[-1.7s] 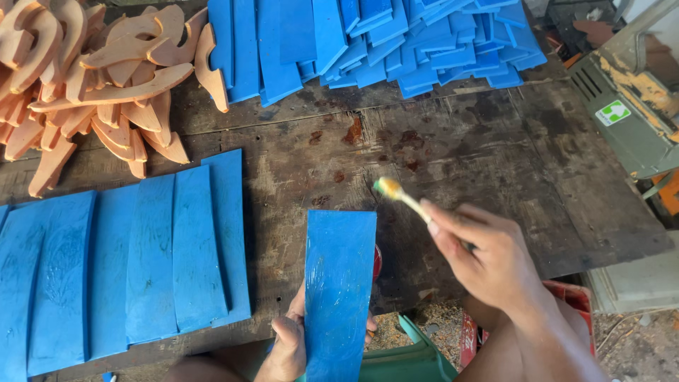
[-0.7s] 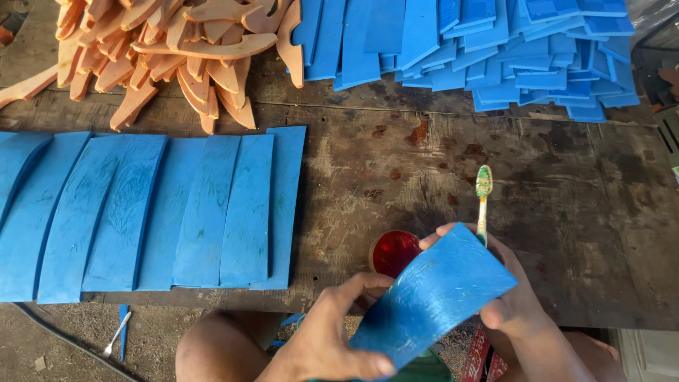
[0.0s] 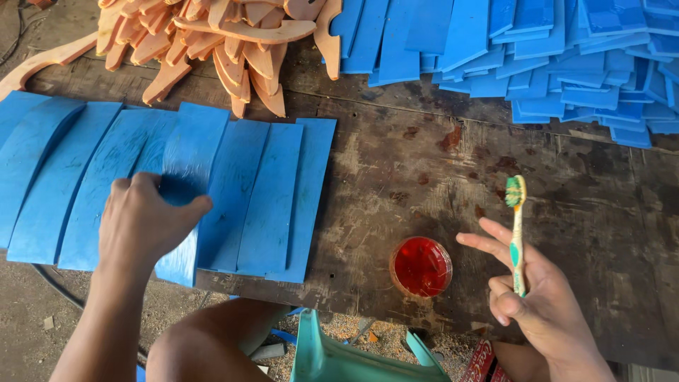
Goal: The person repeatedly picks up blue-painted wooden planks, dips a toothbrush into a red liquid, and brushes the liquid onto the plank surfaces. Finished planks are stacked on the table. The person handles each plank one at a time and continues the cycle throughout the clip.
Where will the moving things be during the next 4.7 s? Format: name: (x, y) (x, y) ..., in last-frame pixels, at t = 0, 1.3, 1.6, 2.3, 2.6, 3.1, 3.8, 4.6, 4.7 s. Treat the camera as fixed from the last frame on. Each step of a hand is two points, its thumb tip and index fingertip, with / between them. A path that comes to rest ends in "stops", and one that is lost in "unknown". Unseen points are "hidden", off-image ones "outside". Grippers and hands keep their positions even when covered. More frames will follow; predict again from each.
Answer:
green and white toothbrush: (517, 237) (502, 241) (512, 241) (525, 238) (457, 277) (438, 277) (423, 307) (455, 325) (521, 299)
blue plank: (430, 22) (430, 22) (430, 22) (399, 3) (313, 126) (301, 163) (298, 164) (299, 170) (293, 167)
left hand: (211, 205)/(152, 184) (249, 167)/(245, 167) (358, 71)/(347, 69) (391, 32)/(388, 21) (327, 198)/(329, 172) (339, 226)/(347, 205) (335, 213)/(342, 198) (270, 189)/(340, 185) (267, 183)/(338, 183)
right hand: (511, 292)/(489, 219) (487, 285)/(483, 226) (500, 266)/(491, 229) (512, 267)/(518, 231) (484, 309)/(469, 270) (470, 314)/(448, 280) (438, 337)/(438, 308) (489, 343)/(460, 330) (560, 325)/(513, 310)

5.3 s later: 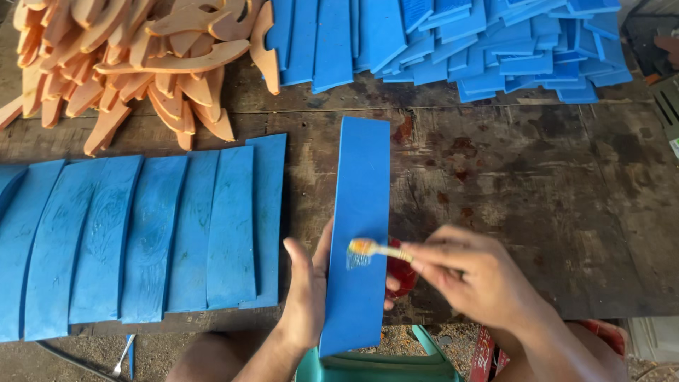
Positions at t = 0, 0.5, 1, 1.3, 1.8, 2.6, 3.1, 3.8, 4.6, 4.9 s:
green and white toothbrush: (395, 253) (419, 245) (435, 238) (430, 263) (445, 232) (441, 254) (439, 267) (401, 262) (444, 231) (420, 274)
blue plank: (359, 236) (384, 256) (374, 250) (373, 250) (383, 260) (449, 273) (412, 285) (383, 270) (391, 289) (378, 282)
left hand: (287, 242)/(347, 210) (293, 262)/(376, 236) (281, 264)/(370, 229) (286, 270)/(366, 231) (308, 302)/(370, 238) (327, 260)/(371, 251) (385, 282)/(371, 252) (317, 262)/(381, 235) (335, 315)/(391, 252) (313, 301)/(374, 241)
right hand: (422, 269)/(408, 255) (436, 266)/(422, 249) (451, 261)/(440, 241) (455, 280)/(437, 266) (470, 256)/(458, 238) (444, 294)/(433, 258) (434, 296)/(431, 245) (431, 297)/(415, 268) (467, 258)/(457, 239) (450, 289)/(434, 273)

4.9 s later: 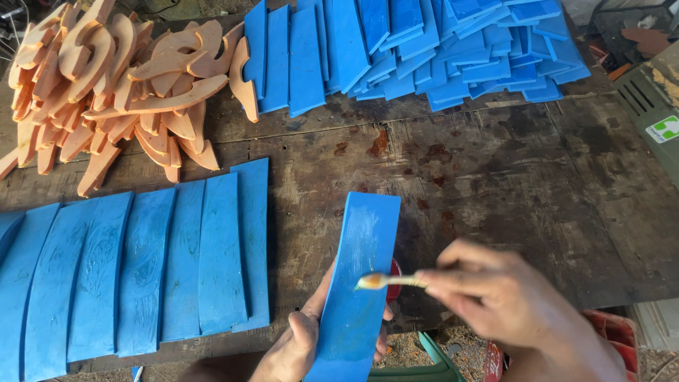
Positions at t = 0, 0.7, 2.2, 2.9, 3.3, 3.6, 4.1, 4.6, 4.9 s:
green and white toothbrush: (405, 280) (446, 202) (397, 298) (425, 231) (431, 231) (407, 251) (412, 285) (434, 299) (414, 252)
blue plank: (358, 292) (362, 294) (364, 322) (362, 313) (357, 315) (364, 320) (355, 315) (324, 292) (301, 260)
left hand: (294, 315)/(359, 253) (305, 290)/(379, 279) (309, 285)/(373, 262) (300, 288)/(374, 262) (295, 291)/(371, 262) (305, 302)/(379, 270) (296, 288)/(370, 266) (234, 259)/(320, 232) (196, 284)/(275, 218)
right hand: (436, 293)/(419, 278) (468, 231)/(464, 208) (427, 304)/(403, 285) (441, 270)/(428, 239) (452, 259)/(446, 231) (440, 283)/(419, 255) (438, 297)/(419, 282) (428, 327)/(406, 294) (396, 302)/(400, 298)

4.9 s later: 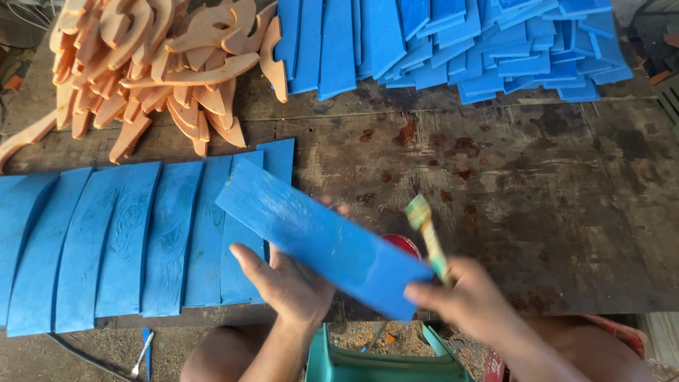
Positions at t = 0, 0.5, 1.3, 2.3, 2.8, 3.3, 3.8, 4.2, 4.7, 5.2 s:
green and white toothbrush: (432, 242) (492, 192) (403, 265) (414, 304) (529, 255) (422, 216) (434, 213) (451, 207) (464, 210) (465, 217)
blue plank: (321, 240) (419, 308) (300, 259) (306, 260) (322, 268) (382, 291) (388, 294) (388, 293) (381, 286) (381, 287)
left hand: (223, 252)/(300, 196) (386, 278)/(403, 300) (265, 224)/(298, 215) (274, 225)/(302, 215) (285, 228)/(319, 215) (323, 265)/(380, 242) (337, 284)/(379, 243) (345, 281)/(382, 246) (346, 274)/(390, 250) (341, 270)/(400, 261)
right hand: (411, 289)/(414, 287) (459, 241)/(459, 218) (436, 293)/(417, 263) (439, 324)/(425, 314) (547, 276)/(506, 264) (440, 241)/(432, 224) (460, 239)/(449, 220) (469, 238)/(464, 215) (475, 247)/(473, 224) (483, 248)/(481, 224)

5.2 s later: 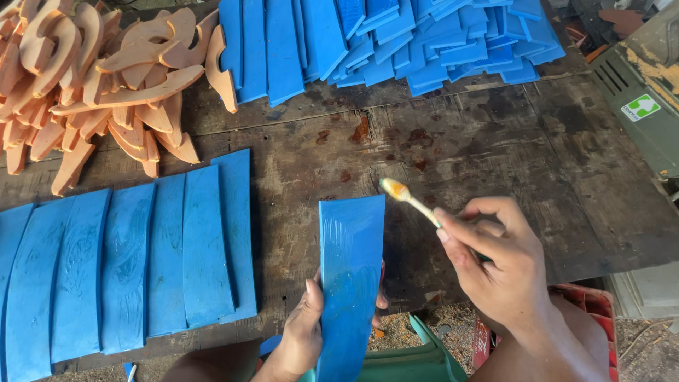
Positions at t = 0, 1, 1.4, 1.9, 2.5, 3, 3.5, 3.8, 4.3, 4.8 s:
green and white toothbrush: (422, 209) (414, 226) (435, 210) (430, 221) (420, 236) (412, 242) (373, 282) (391, 241) (417, 236) (393, 269)
left hand: (305, 279)/(367, 260) (300, 275)/(364, 266) (296, 271)/(366, 266) (295, 277)/(365, 257) (303, 279)/(359, 253) (302, 264)/(353, 241) (271, 271)/(357, 243) (284, 282)/(365, 253) (282, 274)/(352, 244) (272, 267)/(339, 239)
right hand: (443, 237)/(437, 215) (443, 251)/(427, 231) (454, 243)/(447, 218) (456, 241)/(450, 220) (447, 250)/(435, 232) (435, 263)/(421, 250) (404, 291)/(383, 279) (418, 263)/(401, 247) (439, 252)/(429, 238) (417, 280)/(402, 266)

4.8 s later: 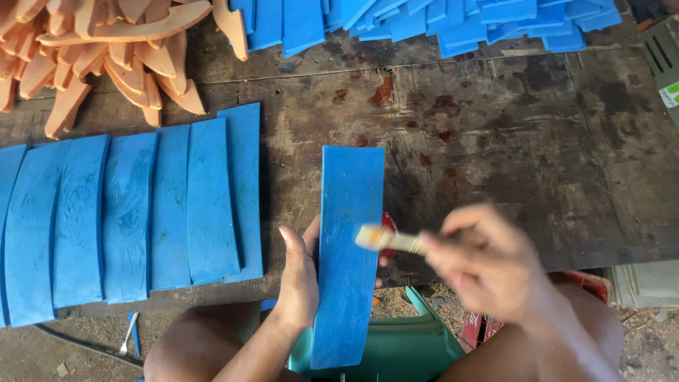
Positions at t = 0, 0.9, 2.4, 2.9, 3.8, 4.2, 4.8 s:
green and white toothbrush: (405, 243) (393, 274) (395, 259) (395, 274) (382, 285) (428, 233) (454, 253)
blue plank: (346, 258) (337, 255) (349, 265) (341, 253) (330, 258) (284, 225) (286, 211)
left hand: (280, 231)/(349, 208) (271, 211)/(338, 203) (279, 244)/(346, 207) (270, 225)/(338, 201) (260, 202)/(346, 204) (189, 222)/(285, 183) (283, 226)/(297, 204)
right hand: (429, 256)/(416, 241) (421, 289)/(403, 275) (427, 270)/(410, 254) (421, 284)/(407, 272) (407, 301)/(388, 291) (402, 291)/(389, 258) (405, 274)/(402, 258)

